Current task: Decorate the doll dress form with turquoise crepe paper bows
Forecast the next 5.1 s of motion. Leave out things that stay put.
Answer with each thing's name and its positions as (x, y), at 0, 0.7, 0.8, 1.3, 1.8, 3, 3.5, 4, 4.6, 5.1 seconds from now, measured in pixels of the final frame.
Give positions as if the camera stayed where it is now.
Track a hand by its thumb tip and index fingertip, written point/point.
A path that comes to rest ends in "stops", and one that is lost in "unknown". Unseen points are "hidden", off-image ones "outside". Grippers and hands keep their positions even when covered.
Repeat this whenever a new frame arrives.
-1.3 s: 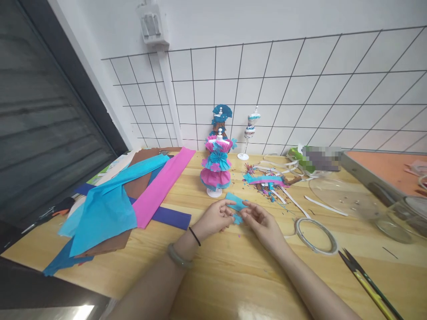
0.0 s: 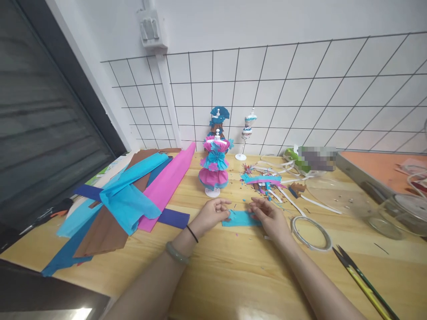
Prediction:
small turquoise paper bow: (232, 215) (234, 215) (235, 215) (235, 216) (236, 218) (235, 218) (235, 217) (237, 216) (241, 212) (242, 211)
pink crepe paper sheet: (167, 184) (167, 184) (167, 184) (167, 184) (171, 176) (135, 171) (127, 173) (119, 176) (115, 181) (115, 181)
large turquoise crepe paper sheet: (127, 197) (127, 197) (127, 197) (127, 197) (127, 197) (104, 210) (103, 208) (102, 206) (97, 209) (97, 209)
left hand: (234, 215)/(231, 204) (235, 218)/(236, 207) (235, 218)/(236, 207) (234, 217)/(235, 205) (174, 195)/(176, 190) (125, 173)/(125, 176) unknown
right hand: (251, 205)/(251, 200) (237, 217)/(236, 207) (238, 215)/(236, 206) (237, 217)/(235, 207) (238, 217)/(236, 208) (239, 217)/(237, 209) (238, 216)/(236, 208) (239, 216)/(236, 208) (244, 212)/(241, 204) (245, 211)/(242, 203)

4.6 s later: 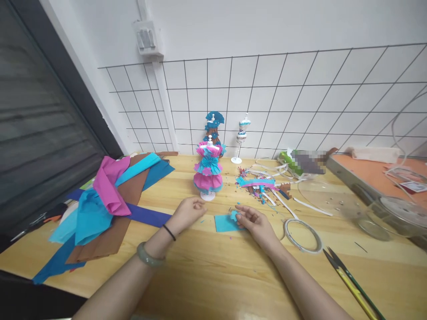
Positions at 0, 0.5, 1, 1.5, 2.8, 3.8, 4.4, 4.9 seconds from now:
small turquoise paper bow: (234, 216) (236, 214) (232, 215) (231, 216) (233, 223) stops
left hand: (209, 210)/(206, 206) (207, 195)/(204, 196) (206, 194)/(204, 194) (205, 195)/(204, 195) (196, 194)/(193, 195) (195, 194)/(191, 187) stops
right hand: (237, 215)/(235, 208) (238, 214)/(236, 206) (234, 216)/(234, 209) (232, 215)/(233, 208) (236, 220)/(233, 213) (208, 139)/(206, 138) (209, 138)/(210, 141) (203, 141)/(200, 140)

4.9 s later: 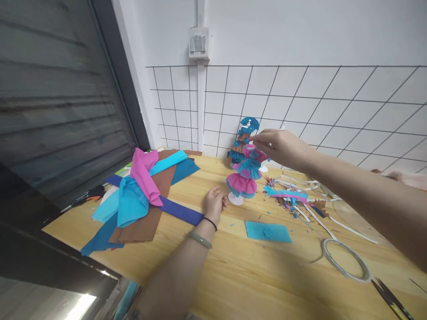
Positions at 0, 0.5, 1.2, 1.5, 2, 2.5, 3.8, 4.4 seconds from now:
left hand: (224, 194)/(220, 187) (225, 195)/(223, 189) (226, 195)/(224, 190) (226, 195)/(224, 191) (226, 195)/(224, 191) (226, 195)/(224, 190) (234, 193)/(227, 185) (236, 195)/(231, 185)
right hand: (255, 144)/(247, 143) (259, 152)/(251, 145) (256, 157)/(254, 140) (256, 157)/(255, 140) (256, 156)/(256, 140) (258, 141)/(257, 144) (258, 135)/(260, 136) (256, 136)/(257, 137)

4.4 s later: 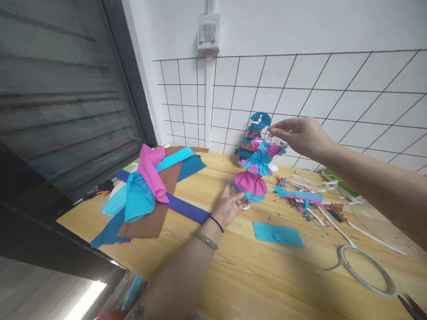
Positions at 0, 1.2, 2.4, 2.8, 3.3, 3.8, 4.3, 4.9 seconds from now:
pink and turquoise doll dress form: (256, 172) (250, 164) (254, 165) (255, 167) stops
left hand: (245, 194)/(239, 184) (245, 194)/(238, 185) (234, 181)/(234, 182) (235, 183)/(232, 180) (232, 180)/(233, 179) (231, 184)/(233, 182) (246, 193)/(242, 189) (249, 195)/(246, 190)
right hand: (270, 132)/(270, 134) (264, 130)/(262, 133) (267, 135)/(261, 137) (273, 132)/(266, 129) (355, 178)/(343, 169) (295, 238)/(285, 235) (319, 259)/(307, 255) (324, 268)/(311, 263)

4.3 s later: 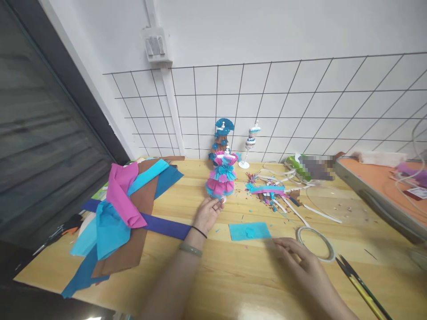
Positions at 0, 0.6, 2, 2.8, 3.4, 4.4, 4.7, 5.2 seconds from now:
white tape roll: (316, 244) (316, 244) (316, 244) (316, 244) (315, 242) (295, 234) (292, 236) (296, 237)
left hand: (219, 201)/(215, 198) (222, 201)/(219, 198) (220, 199)/(221, 198) (220, 198)/(220, 198) (246, 211)/(245, 215) (284, 262)/(275, 260) (286, 259)/(276, 259) (285, 261)/(280, 260)
right hand: (279, 249)/(272, 246) (282, 257)/(275, 253) (272, 258)/(265, 256) (285, 257)/(278, 252) (313, 256)/(308, 253) (307, 254)/(295, 249) (309, 255)/(297, 245) (285, 263)/(278, 258)

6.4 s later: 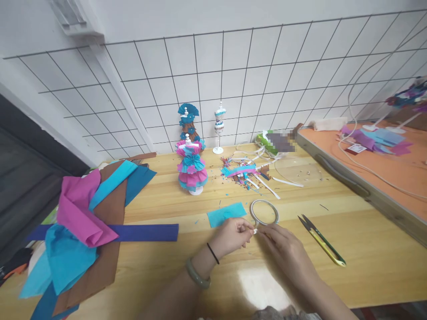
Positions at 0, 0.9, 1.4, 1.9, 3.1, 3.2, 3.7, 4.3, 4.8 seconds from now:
yellow and black thread snips: (322, 240) (322, 240) (322, 240) (322, 240) (279, 239) (275, 238) (269, 239) (268, 238) (281, 235)
short white tape strip: (255, 231) (256, 236) (254, 246) stops
left hand: (255, 232)/(255, 232) (258, 238)/(259, 228) (259, 237)/(260, 231) (259, 237)/(259, 232) (263, 237)/(260, 232) stops
right hand: (264, 236)/(257, 232) (263, 238)/(253, 233) (267, 241)/(253, 227) (270, 237)/(257, 226) (277, 240)/(268, 237) (272, 244)/(265, 236) (265, 242)/(255, 233) (265, 240)/(257, 241) (270, 237)/(266, 230)

